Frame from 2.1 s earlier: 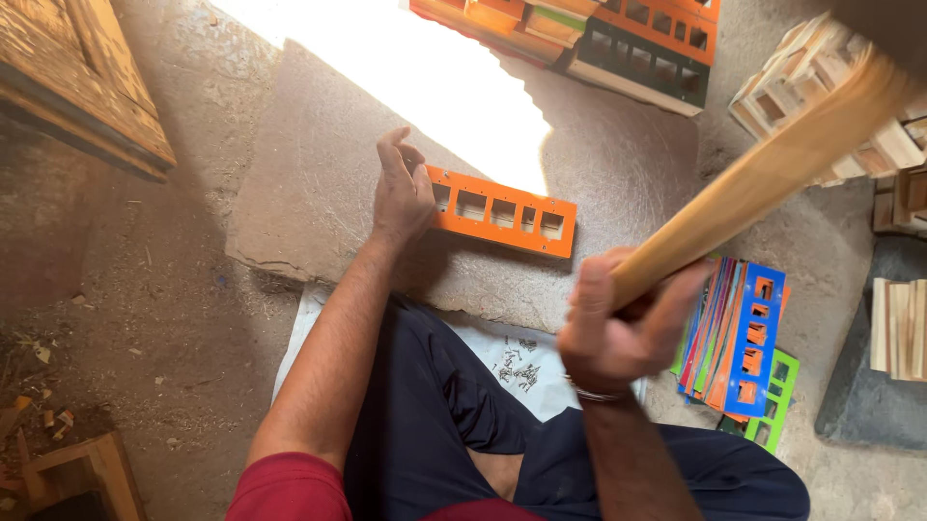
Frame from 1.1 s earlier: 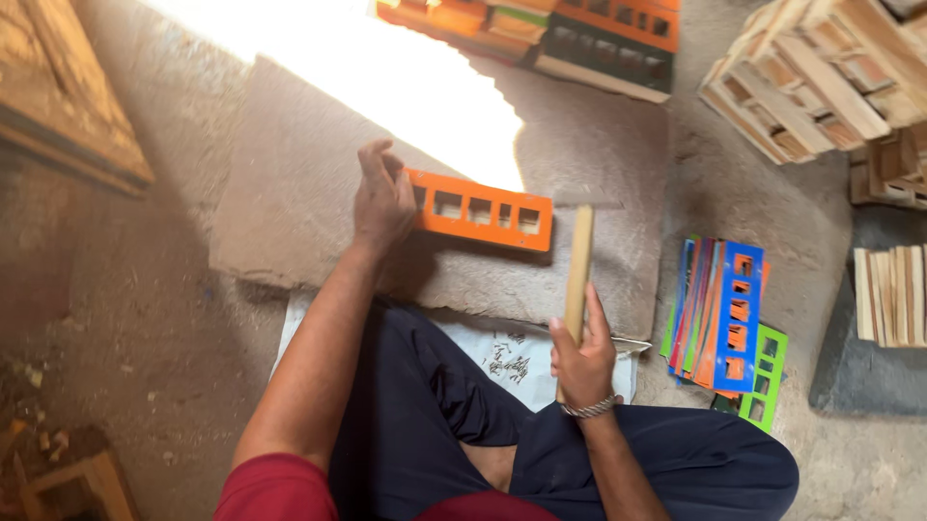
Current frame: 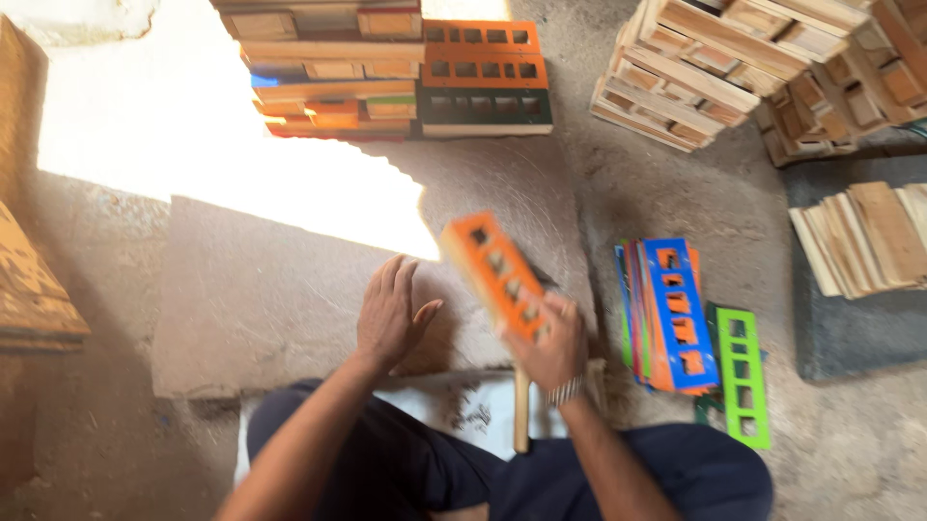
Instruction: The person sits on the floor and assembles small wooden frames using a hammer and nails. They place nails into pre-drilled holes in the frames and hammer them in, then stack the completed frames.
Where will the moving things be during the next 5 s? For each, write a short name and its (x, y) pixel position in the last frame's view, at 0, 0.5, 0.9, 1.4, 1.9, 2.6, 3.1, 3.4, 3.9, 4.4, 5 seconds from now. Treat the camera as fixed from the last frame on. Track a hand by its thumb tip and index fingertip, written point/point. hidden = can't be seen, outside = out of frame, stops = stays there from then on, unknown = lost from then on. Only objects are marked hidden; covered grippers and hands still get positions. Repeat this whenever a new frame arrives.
hammer with wooden handle: (521, 384) (521, 384) (521, 384) (526, 330) outside (570, 353) (536, 410) (536, 417) (703, 332) (555, 370) (420, 349)
wooden frame with orange faceplate: (498, 275) (460, 43) (447, 75) stops
plain wooden box frame: hidden hidden hidden hidden hidden (530, 245) (503, 240) (456, 288) stops
left hand: (445, 309)/(418, 265) (430, 309)/(408, 282) (431, 305)/(409, 279) (422, 297)/(400, 269) (420, 298)/(399, 271) (394, 266)/(370, 247) (457, 254)/(448, 236) (390, 311)/(405, 288) (382, 312)/(426, 270) (393, 314)/(385, 261) (385, 314)/(375, 286)
right hand: (499, 326)/(519, 290) (437, 84)/(469, 68) (475, 264)/(523, 228) (506, 385)/(510, 380) outside (619, 453)/(601, 423) (549, 477)/(533, 454) (531, 443)/(527, 410) (606, 400)/(669, 377) (547, 441)/(569, 391) (434, 407)/(427, 370)

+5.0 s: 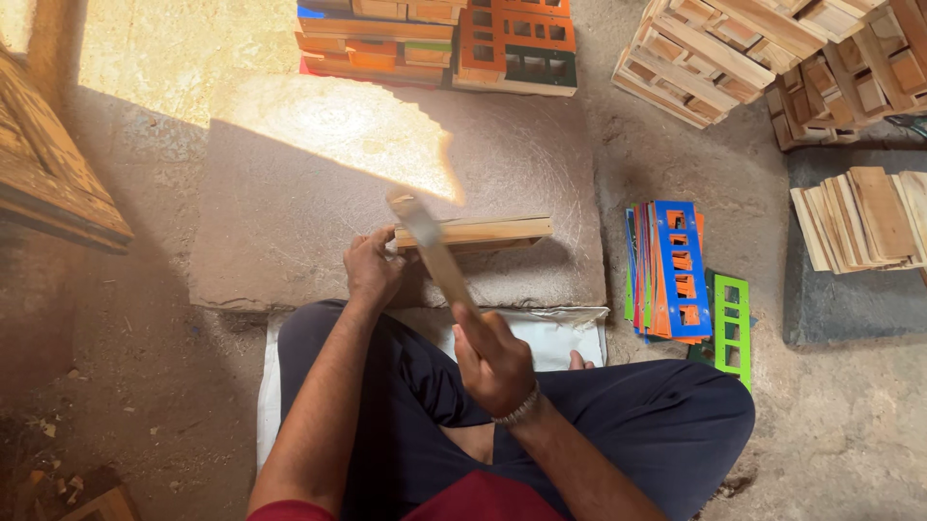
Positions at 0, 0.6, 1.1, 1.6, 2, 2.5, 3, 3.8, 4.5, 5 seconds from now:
hammer with wooden handle: (446, 275) (580, 287) (569, 273) (578, 289) (496, 309) (434, 277) (572, 286) (556, 285) stops
plain wooden box frame: (472, 234) (469, 224) (481, 209) (452, 200) (474, 213) (479, 211) (449, 226) (431, 235) (444, 238) (445, 242)
blue plastic faceplate: (682, 268) (682, 268) (682, 268) (682, 268) (682, 268) (682, 268) (682, 268) (682, 267) (443, 232) (443, 234)
left hand: (404, 257)/(396, 230) (416, 239)/(401, 212) (475, 213)/(464, 174) (415, 206)/(401, 172) (415, 255)/(403, 228) (421, 253)/(411, 227) (391, 263)/(392, 260) (400, 267)/(407, 259) (360, 229)/(363, 230) (380, 241)/(369, 223)
right hand: (456, 326)/(456, 287) (547, 329)/(582, 290) (546, 339)/(565, 296) (548, 359)/(577, 308) (507, 366)/(518, 314) (465, 331)/(463, 289) (544, 311)/(570, 285) (656, 301)/(695, 266) (471, 268)/(463, 200) (485, 285)/(518, 218)

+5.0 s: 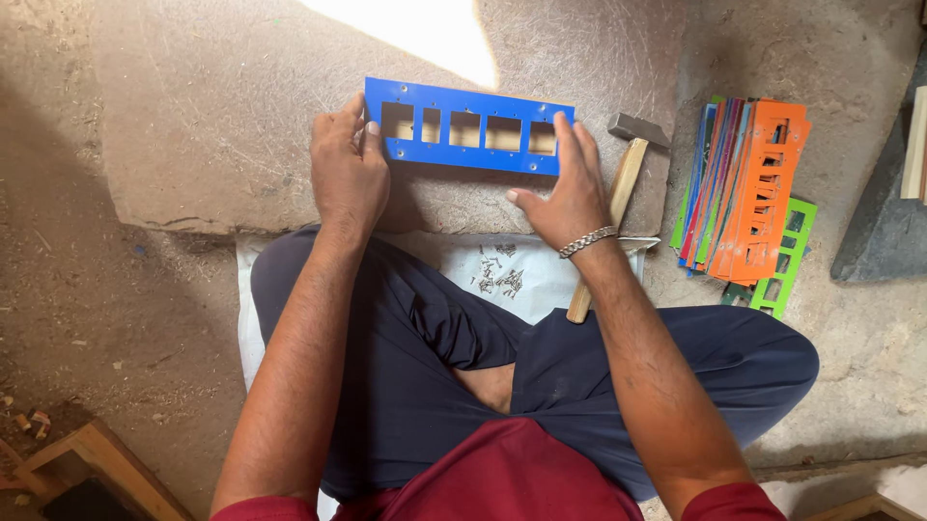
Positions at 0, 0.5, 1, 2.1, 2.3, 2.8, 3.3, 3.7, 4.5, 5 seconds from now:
hammer with wooden handle: (620, 195) (620, 195) (620, 195) (620, 195) (620, 195) (620, 195) (620, 195) (618, 214) (619, 208) (627, 200)
plain wooden box frame: (465, 136) (466, 131) (472, 117) (470, 115) (470, 116) (469, 116) (438, 115) stops
blue plastic faceplate: (466, 127) (469, 122) (477, 107) (478, 106) (477, 107) (479, 107) (506, 106) stops
left hand: (374, 126)/(358, 97) (375, 160)/(369, 72) (403, 155)/(360, 100) (388, 168)/(365, 46) (376, 157)/(372, 64) (378, 159)/(369, 64) (463, 267)/(467, 245) (475, 270)/(475, 265) (513, 78)/(520, 72) (526, 81)/(527, 76)
right hand: (511, 195)/(567, 106) (552, 167)/(538, 67) (537, 158)/(613, 61) (546, 161)/(558, 44) (548, 159)/(550, 49) (546, 161)/(546, 49) (561, 270)/(626, 216) (544, 260)/(591, 232) (539, 262)/(571, 232) (553, 267)/(564, 239)

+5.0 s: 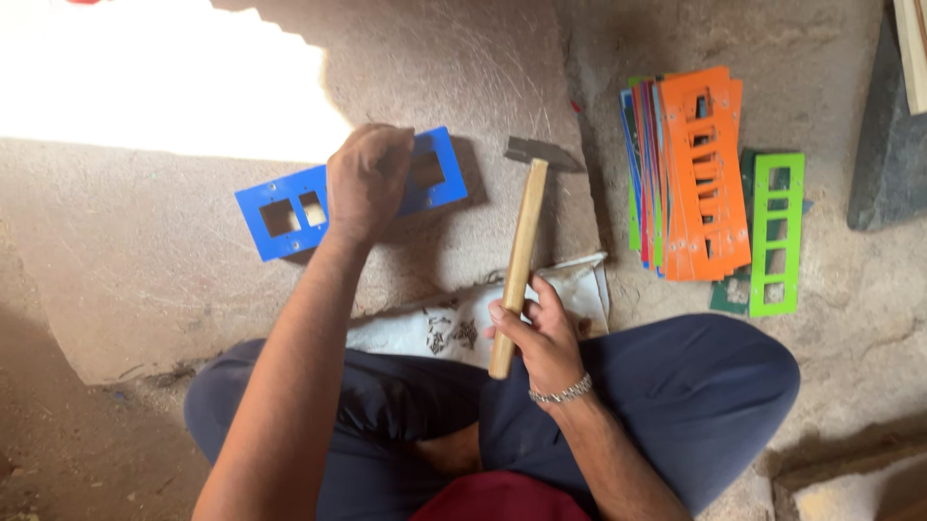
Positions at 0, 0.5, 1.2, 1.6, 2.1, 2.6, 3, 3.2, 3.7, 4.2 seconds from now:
hammer with wooden handle: (524, 243) (537, 240) (469, 212) (471, 203) (474, 204) (458, 163) (581, 153) (479, 207) (547, 245) (545, 241)
plain wooden box frame: (314, 213) (314, 213) (314, 213) (314, 213) (314, 213) (319, 210) (315, 210) (318, 210) (360, 196) (354, 199)
blue plastic faceplate: (322, 201) (322, 201) (322, 201) (322, 201) (322, 201) (304, 208) (307, 206) (315, 206) (347, 198) (347, 196)
left hand: (409, 139)/(409, 134) (418, 144)/(419, 139) (417, 141)/(383, 87) (416, 139)/(375, 86) (407, 141)/(360, 75) (394, 134)/(371, 79) (394, 134)/(373, 82) (394, 132)/(374, 86) (333, 216)/(269, 127) (307, 251)/(247, 137)
right hand: (498, 311)/(512, 272) (532, 292)/(544, 249) (497, 283)/(508, 226) (498, 278)/(512, 223) (496, 275)/(516, 214) (493, 246)/(498, 203) (531, 257)/(574, 217) (507, 275)/(525, 227) (532, 281)/(561, 233) (537, 269)/(556, 222)

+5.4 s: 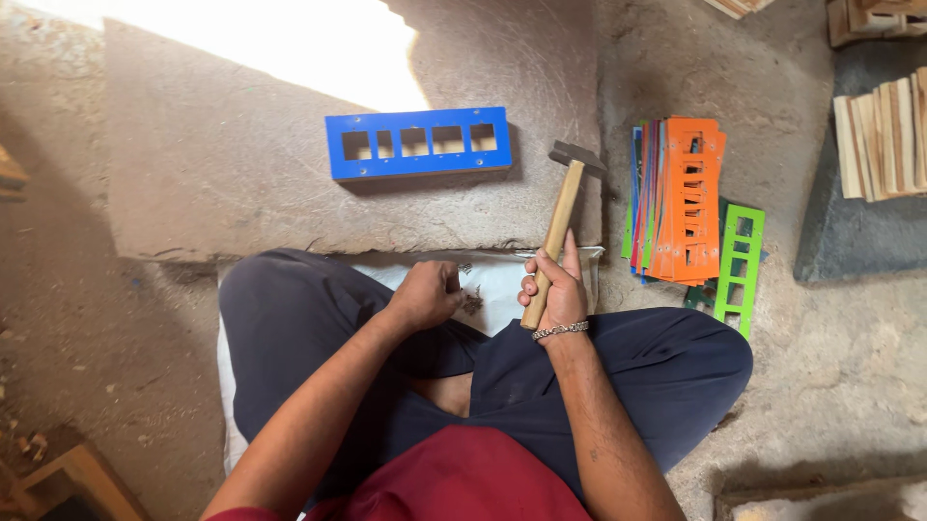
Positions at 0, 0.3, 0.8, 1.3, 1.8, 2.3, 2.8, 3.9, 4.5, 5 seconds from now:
hammer with wooden handle: (561, 221) (561, 222) (564, 225) (532, 206) (435, 181) (429, 162) (426, 170) (410, 169) (565, 221) (552, 238)
plain wooden box frame: (419, 151) (419, 151) (419, 151) (419, 151) (419, 151) (419, 151) (419, 151) (416, 147) (419, 147) (391, 167)
blue plastic faceplate: (419, 142) (419, 142) (419, 142) (419, 142) (419, 142) (419, 142) (419, 142) (413, 139) (417, 140) (385, 160)
left hand: (463, 296)/(452, 294) (409, 209)/(421, 197) (351, 120)/(358, 116) (374, 116)/(370, 140) (367, 119)/(358, 88) (375, 125)/(332, 75) (374, 124)/(321, 69) (348, 132)/(323, 94) (401, 176)/(396, 111) (402, 192)/(403, 163)
right hand: (542, 254)/(561, 221) (543, 254)/(562, 223) (547, 258)/(566, 226) (515, 281)/(546, 231) (449, 248)/(461, 197) (444, 233)/(452, 180) (447, 241)/(449, 187) (433, 215)/(432, 162) (542, 286)/(576, 244) (527, 276)/(562, 237)

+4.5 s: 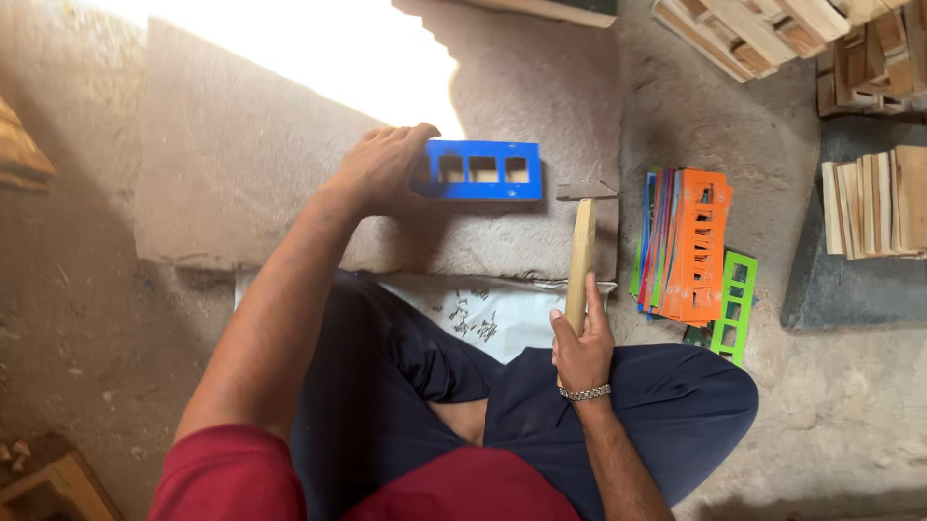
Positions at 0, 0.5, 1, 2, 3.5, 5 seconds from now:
hammer with wooden handle: (581, 256) (567, 271) (558, 264) (536, 261) (545, 236) (519, 225)
plain wooden box frame: (456, 177) (419, 191) (476, 203) (412, 201) stops
blue plastic faceplate: (455, 169) (414, 184) (451, 195) (416, 192) stops
left hand: (429, 200)/(431, 138) (423, 214)/(428, 187) (469, 241)/(478, 155) (463, 262)/(467, 259) (482, 169)/(483, 162) (482, 172)/(463, 118)
right hand: (555, 317)/(589, 279) (541, 307)/(575, 271) (533, 302)/(565, 266) (515, 307)/(548, 266) (531, 306)/(562, 262) (522, 291)/(541, 247)

